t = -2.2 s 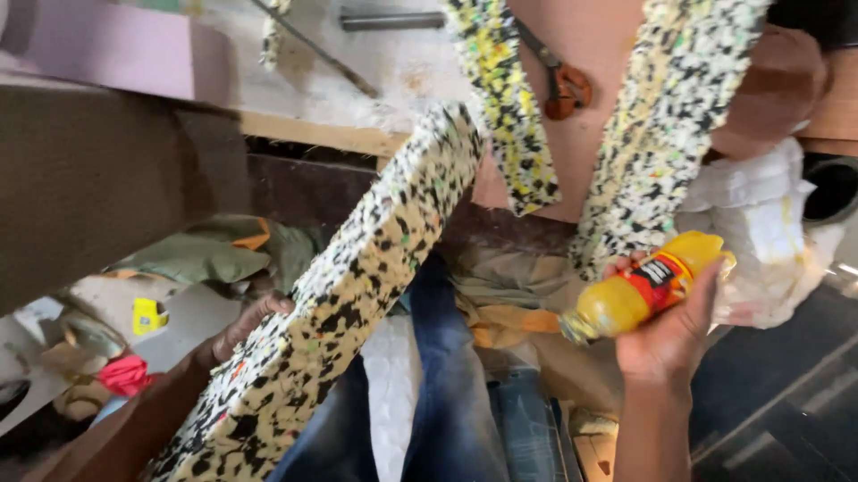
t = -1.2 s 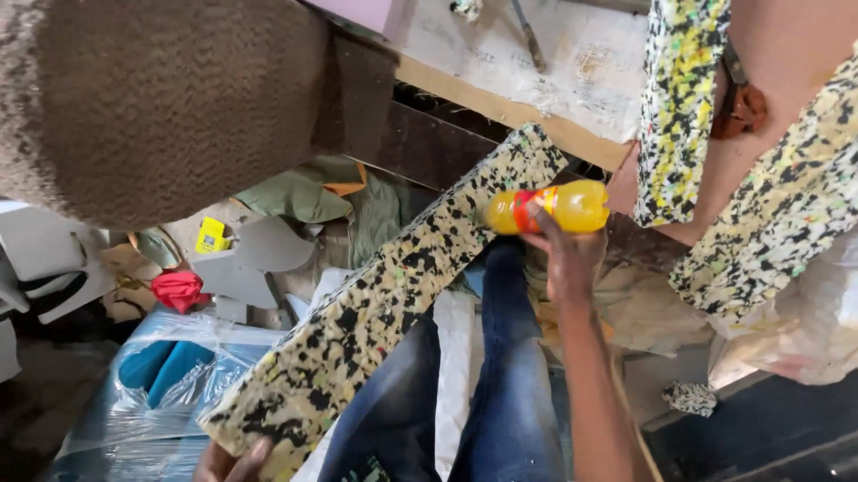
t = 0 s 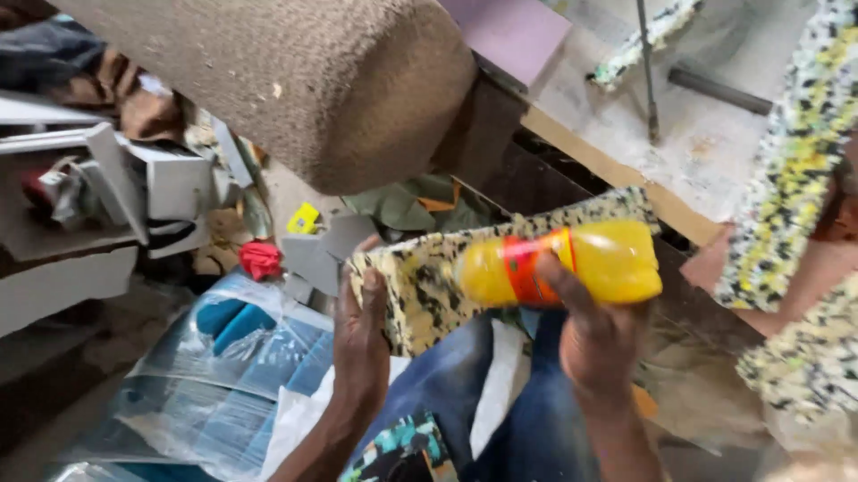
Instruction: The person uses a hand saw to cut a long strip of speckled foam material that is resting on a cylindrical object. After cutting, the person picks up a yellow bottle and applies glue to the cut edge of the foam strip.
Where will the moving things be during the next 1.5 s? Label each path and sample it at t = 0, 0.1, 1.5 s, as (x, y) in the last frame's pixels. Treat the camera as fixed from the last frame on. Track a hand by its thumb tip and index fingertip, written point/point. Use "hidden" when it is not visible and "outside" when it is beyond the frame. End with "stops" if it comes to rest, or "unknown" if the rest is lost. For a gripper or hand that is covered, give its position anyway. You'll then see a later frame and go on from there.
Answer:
yellow glue bottle: (555, 266) (534, 278) (567, 262)
left hand: (371, 272)/(381, 240) (363, 270)/(377, 237) (372, 300)/(380, 268)
right hand: (547, 266)/(585, 243) (521, 300)/(542, 273) (574, 258)/(589, 249)

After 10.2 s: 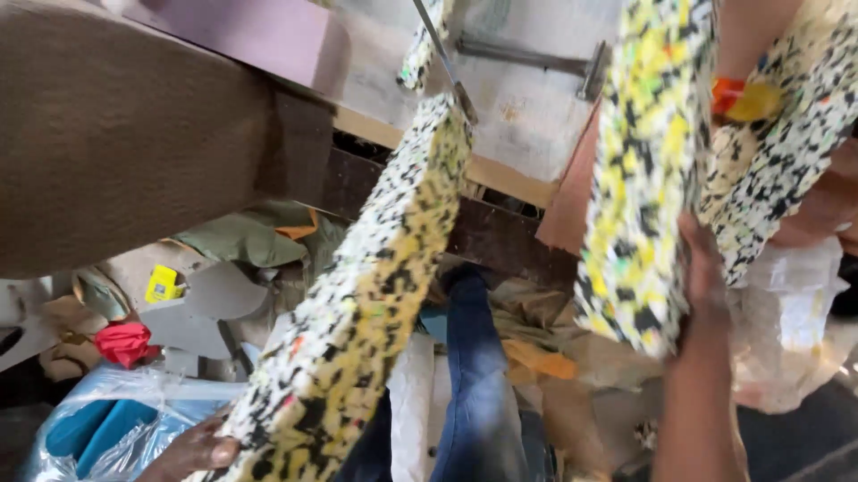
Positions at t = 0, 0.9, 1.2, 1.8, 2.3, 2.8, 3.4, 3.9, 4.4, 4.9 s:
speckled foam strip: hidden (555, 220) (560, 224) (574, 248) (564, 243) (531, 219) (528, 247) (524, 270) (477, 272) (444, 270)
yellow-flecked speckled foam strip: (650, 147) (604, 231) (610, 237) (608, 253) (599, 248) (578, 217) (567, 244) (539, 226) (488, 234) (454, 238)
right hand: (677, 221)/(663, 200) (610, 358)/(620, 322) (605, 352)/(623, 306) (606, 326)/(616, 295) (596, 322)/(603, 296) (570, 316)/(601, 286) (595, 250)/(599, 216) (541, 308)/(589, 241) (527, 321)/(550, 260) (502, 301)/(502, 246)

